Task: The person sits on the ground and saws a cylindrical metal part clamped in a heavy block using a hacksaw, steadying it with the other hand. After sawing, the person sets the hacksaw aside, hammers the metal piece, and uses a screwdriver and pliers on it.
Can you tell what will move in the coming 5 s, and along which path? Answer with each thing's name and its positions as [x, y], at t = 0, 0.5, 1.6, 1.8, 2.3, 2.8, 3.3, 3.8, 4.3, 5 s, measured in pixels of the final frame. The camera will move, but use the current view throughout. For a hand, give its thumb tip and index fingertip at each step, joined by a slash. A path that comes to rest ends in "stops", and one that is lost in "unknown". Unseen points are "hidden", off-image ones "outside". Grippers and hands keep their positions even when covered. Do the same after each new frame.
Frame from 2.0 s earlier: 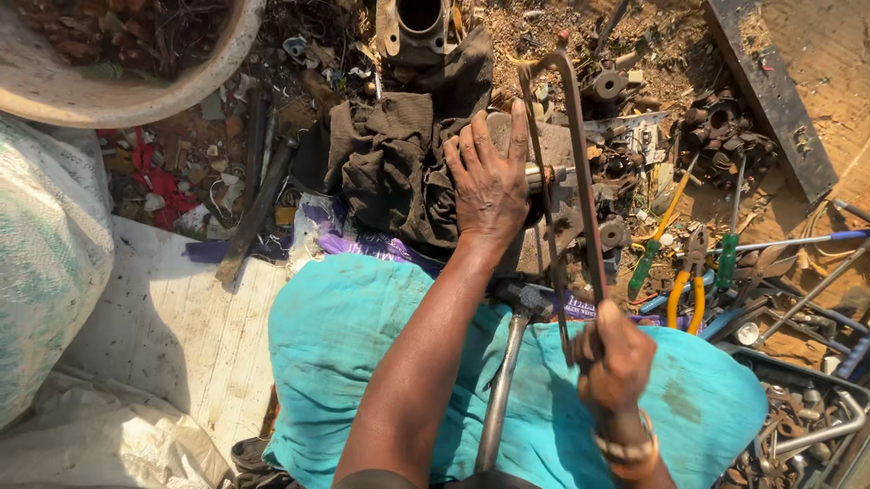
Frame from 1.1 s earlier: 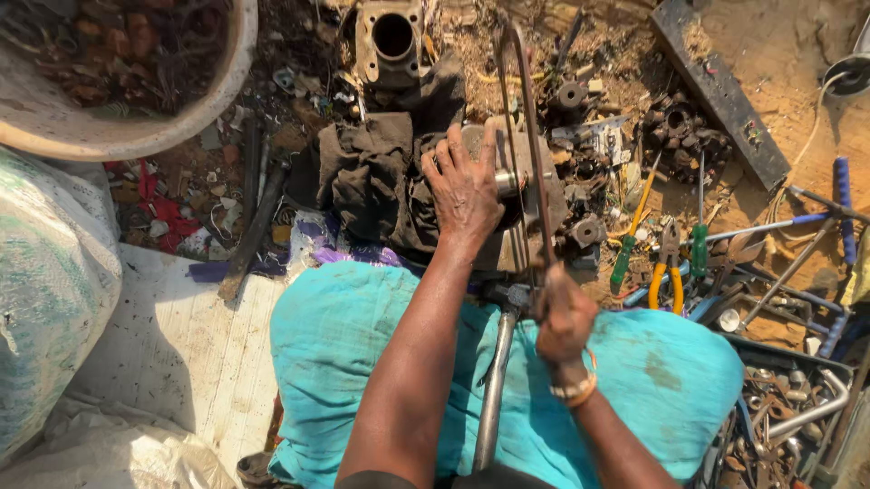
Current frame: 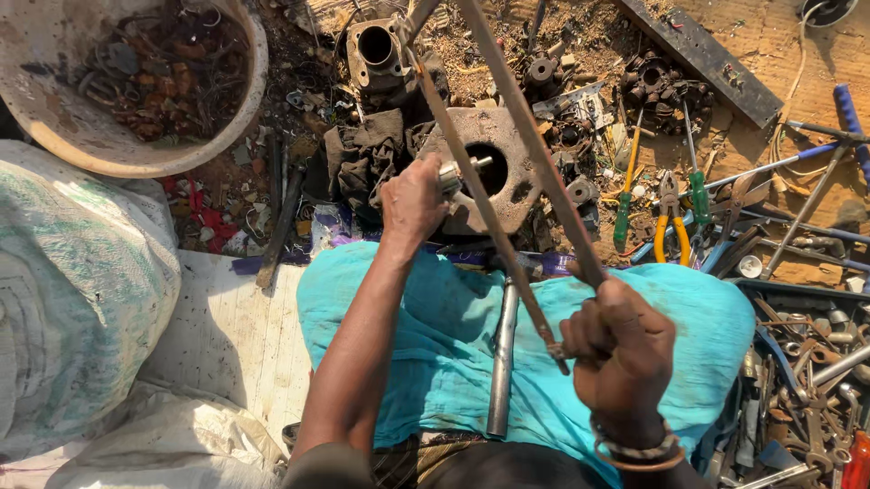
rusty hacksaw: [506, 177] [754, 170] [688, 181] stops
cylindrical metal motor armature: [443, 175] [202, 217] [422, 179] [427, 176] [434, 174] stops
steel hammer: [506, 337] [506, 337] [534, 328] [528, 335] [612, 250] [559, 185] [527, 192] [503, 228] [572, 200] [564, 182]
dark rag: [370, 156] [327, 190] [330, 197] stops
left hand: [437, 184]/[432, 167] [244, 209]/[203, 215] [414, 196]/[405, 178] [411, 185]/[408, 176] [422, 187]/[418, 176] [418, 183]/[415, 177] [422, 185]/[417, 177] [423, 177]/[418, 171] [428, 187]/[415, 166] [422, 184]/[422, 178]
right hand: [627, 284]/[588, 264] [823, 206]/[795, 213] [535, 349]/[527, 329] [524, 331]/[519, 319] [562, 272]/[593, 233] [522, 229]/[540, 198] [511, 228]/[526, 240] [496, 245]/[509, 258] [547, 268]/[544, 274] [514, 230]/[519, 236]

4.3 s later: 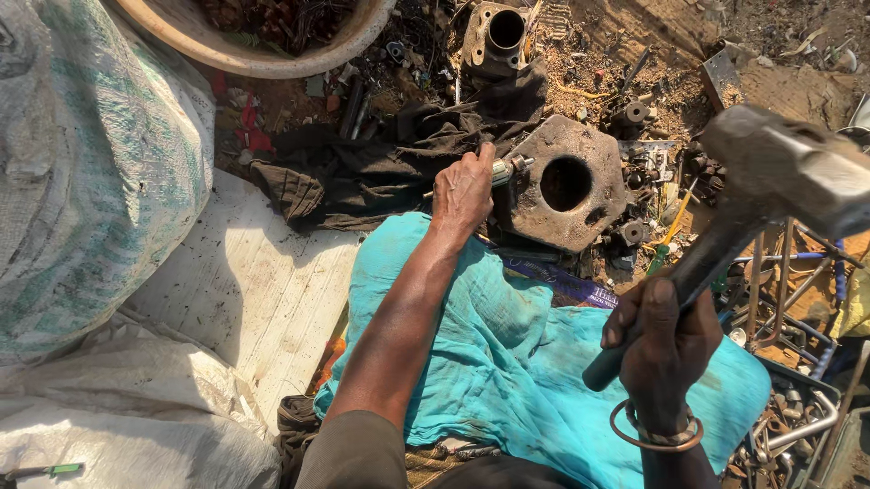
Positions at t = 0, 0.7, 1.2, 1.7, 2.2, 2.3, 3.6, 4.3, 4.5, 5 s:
cylindrical metal motor armature: [496, 173] [495, 179] [495, 183] [500, 186] [518, 222] [507, 213] [498, 189] [509, 191] stops
steel hammer: [720, 238] [720, 218] [675, 207] [569, 289] [577, 298] stops
screwdriver with yellow shaft and green handle: [669, 234] [669, 234] [669, 234] [669, 234] [669, 234] [669, 234] [567, 271] [591, 267] stops
small copper commutator ring: hidden hidden hidden hidden hidden hidden [521, 167] [534, 171] [536, 165] [539, 172]
left hand: [483, 186]/[480, 163] [474, 182]/[479, 176] [475, 195]/[480, 183] [480, 184]/[491, 169] [509, 223]/[523, 204] [497, 211]/[509, 197] [529, 217]/[511, 189] [541, 226]/[524, 183] [544, 224]/[525, 181] [549, 219]/[525, 180]
right hand: [669, 294]/[650, 299] [653, 250]/[639, 257] [614, 247]/[607, 256] [567, 290]/[549, 311] [539, 268]/[574, 234] [541, 270]/[577, 232] [581, 320]/[586, 293] [602, 309]/[611, 280] [609, 308]/[618, 279] [599, 305]/[606, 273]

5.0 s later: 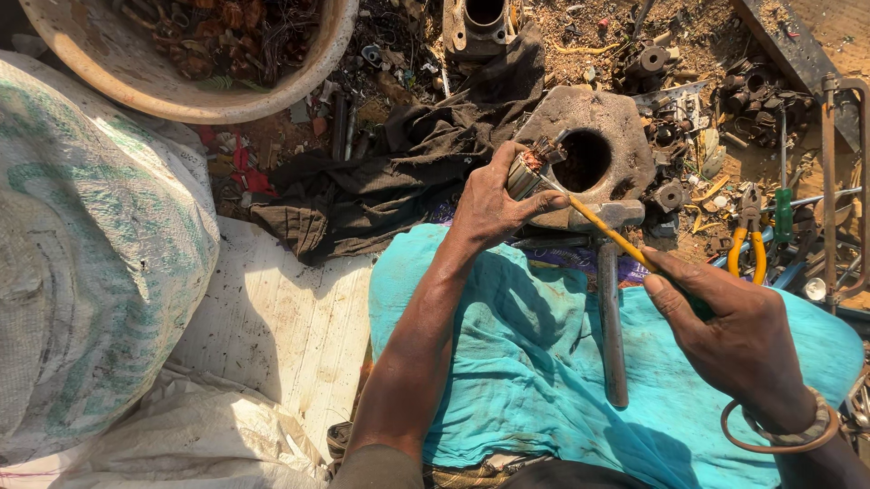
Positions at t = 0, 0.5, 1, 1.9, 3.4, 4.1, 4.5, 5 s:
cylindrical metal motor armature: [523, 177] [502, 156] [498, 155] [496, 175] [483, 171] [478, 165] [460, 157] [477, 163]
screwdriver with yellow shaft and green handle: [627, 246] [557, 226] [591, 224] [588, 223] [589, 216] [542, 216] [553, 206] [572, 214]
small copper commutator ring: [549, 151] [516, 126] [511, 116] [504, 133] [492, 128] [479, 118] [449, 113] [479, 115]
left hand: [569, 203]/[536, 162] [500, 138]/[503, 154] [487, 132]/[496, 145] [479, 128]/[505, 155] [462, 125]/[500, 149] [459, 119]/[492, 146] [455, 122]/[463, 130] [452, 122]/[492, 125]
right hand: [640, 291]/[642, 254] [573, 266]/[577, 233] [599, 274]/[600, 243] [602, 264]/[597, 236] [616, 251]/[611, 221] [565, 254]/[564, 224] [568, 255]/[570, 226] [603, 252]/[598, 222]

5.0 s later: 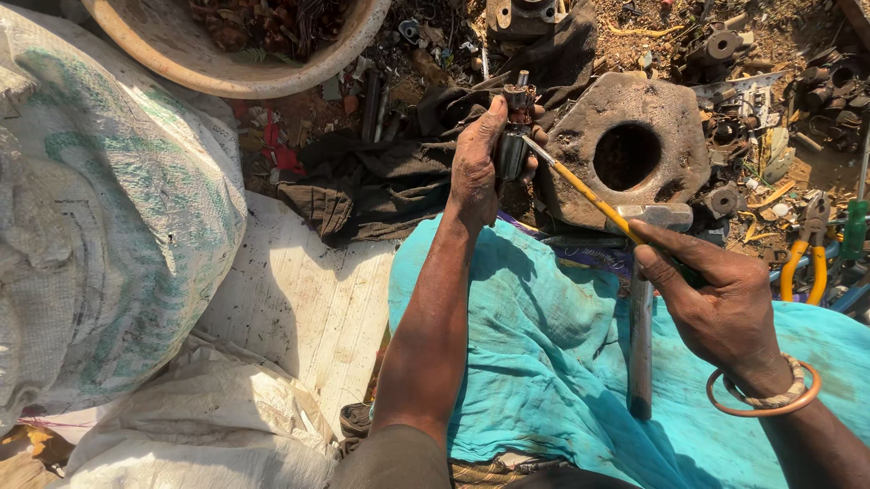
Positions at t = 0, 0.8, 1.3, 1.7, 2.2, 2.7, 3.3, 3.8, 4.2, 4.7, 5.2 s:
cylindrical metal motor armature: [513, 152] [502, 149] [548, 158] [545, 166] [533, 153] [579, 187] [551, 168] [547, 157] [539, 145] [558, 158] [563, 176]
screwdriver with yellow shaft and green handle: [612, 215] [571, 209] [740, 212] [625, 237] [585, 214] [704, 156] [746, 155] [739, 172] outside [839, 222] [807, 210]
small copper commutator ring: [519, 101] [498, 95] [568, 131] [559, 139] [549, 110] [616, 180] [691, 176] [671, 173] outside stops
left hand: [490, 106]/[533, 112] [473, 105]/[522, 107] [575, 168]/[564, 133] [555, 184]/[551, 139] [557, 165]/[538, 123] [579, 207]/[601, 160] [578, 182]/[571, 142] [568, 164]/[556, 133] [562, 148]/[548, 118] [573, 192]/[576, 109] [578, 208]/[576, 117]
right hand: [643, 258]/[641, 225] [594, 255]/[600, 226] [725, 246]/[726, 226] [663, 284]/[663, 257] [618, 265]/[621, 241] [617, 211]/[635, 187] [742, 171]/[700, 155] [691, 143]/[681, 138] [628, 20]/[643, 8] [771, 221]/[782, 227] [743, 241]/[758, 248]

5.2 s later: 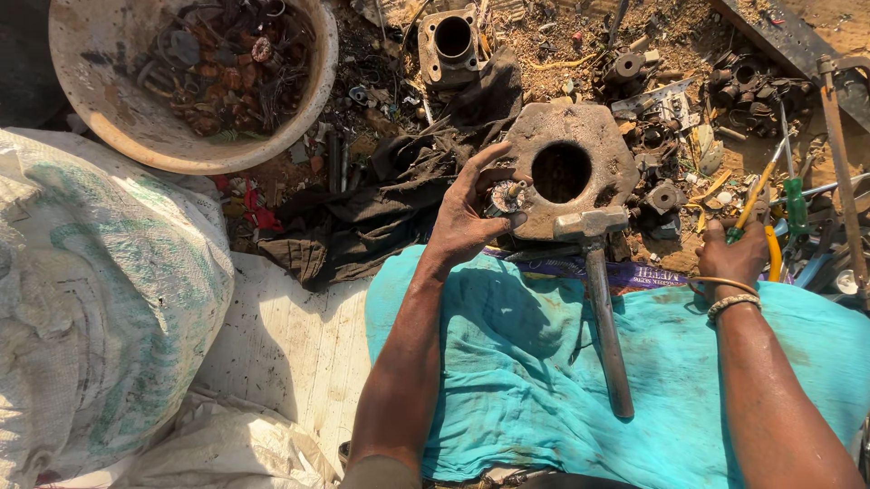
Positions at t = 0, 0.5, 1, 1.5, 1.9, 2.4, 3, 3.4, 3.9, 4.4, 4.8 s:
cylindrical metal motor armature: [507, 198] [435, 175] [428, 193] [482, 196] [491, 245] [607, 241] [590, 265] [480, 205] [495, 224] [501, 224] [508, 214]
steel hammer: [601, 299] [604, 291] [700, 193] [685, 181] [685, 181] [685, 181] [685, 181] [685, 181] [687, 171] [678, 276] outside
screwdriver with yellow shaft and green handle: [754, 194] [716, 227] stops
yellow-handled pliers: [765, 234] [765, 234] [765, 234] [765, 234] [811, 182] [678, 302] [637, 277] [700, 225] [703, 214] stops
left hand: [526, 225]/[508, 146] [450, 166]/[426, 142] [420, 173]/[425, 152] [507, 206]/[488, 172] [497, 236]/[487, 198] [622, 274]/[602, 216] [593, 294]/[594, 236] [486, 225]/[480, 184] [500, 244]/[488, 216] [495, 238]/[490, 220] [494, 225]/[492, 215]
right hand: [708, 232]/[723, 237] [572, 296]/[581, 292] [647, 206]/[656, 224] [707, 226]/[754, 182] [747, 170]/[752, 163] [657, 253]/[629, 220] [637, 291]/[636, 236] [682, 203]/[675, 199] [660, 190]/[657, 192] [648, 282]/[649, 273] [755, 342]/[769, 308]

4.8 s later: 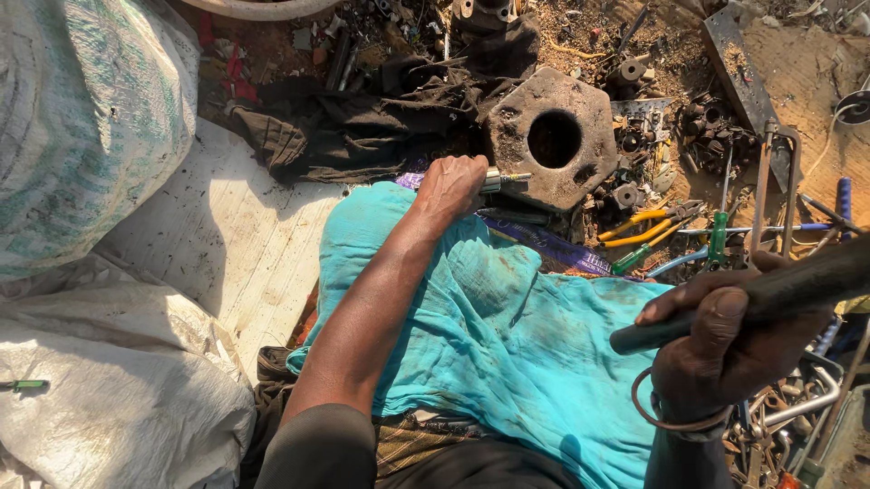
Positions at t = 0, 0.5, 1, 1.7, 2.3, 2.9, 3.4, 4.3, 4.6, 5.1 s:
cylindrical metal motor armature: [487, 181] [490, 182] [485, 177] [492, 189] [510, 213] [496, 201] [487, 169] [450, 162] [455, 160] [443, 155]
steel hammer: [802, 288] [666, 210] [553, 258] [564, 253] [560, 260] [560, 260] [560, 260] [547, 266] [610, 207] [590, 190]
left hand: [470, 187]/[472, 177] [475, 178]/[475, 179] [470, 181]/[470, 176] [481, 202]/[482, 183] [499, 214]/[506, 201] [476, 208]/[488, 189] [480, 187]/[476, 165] [463, 179]/[449, 163] [466, 179]/[455, 163] [458, 172]/[445, 160]
right hand: [698, 290]/[713, 268] [617, 256]/[613, 259] [549, 269]/[548, 283] [572, 250]/[548, 270] [538, 239]/[538, 236] [605, 187]/[597, 187] [626, 222]/[628, 214] [539, 250]/[542, 253] [604, 208]/[599, 216] [623, 245]/[664, 240]

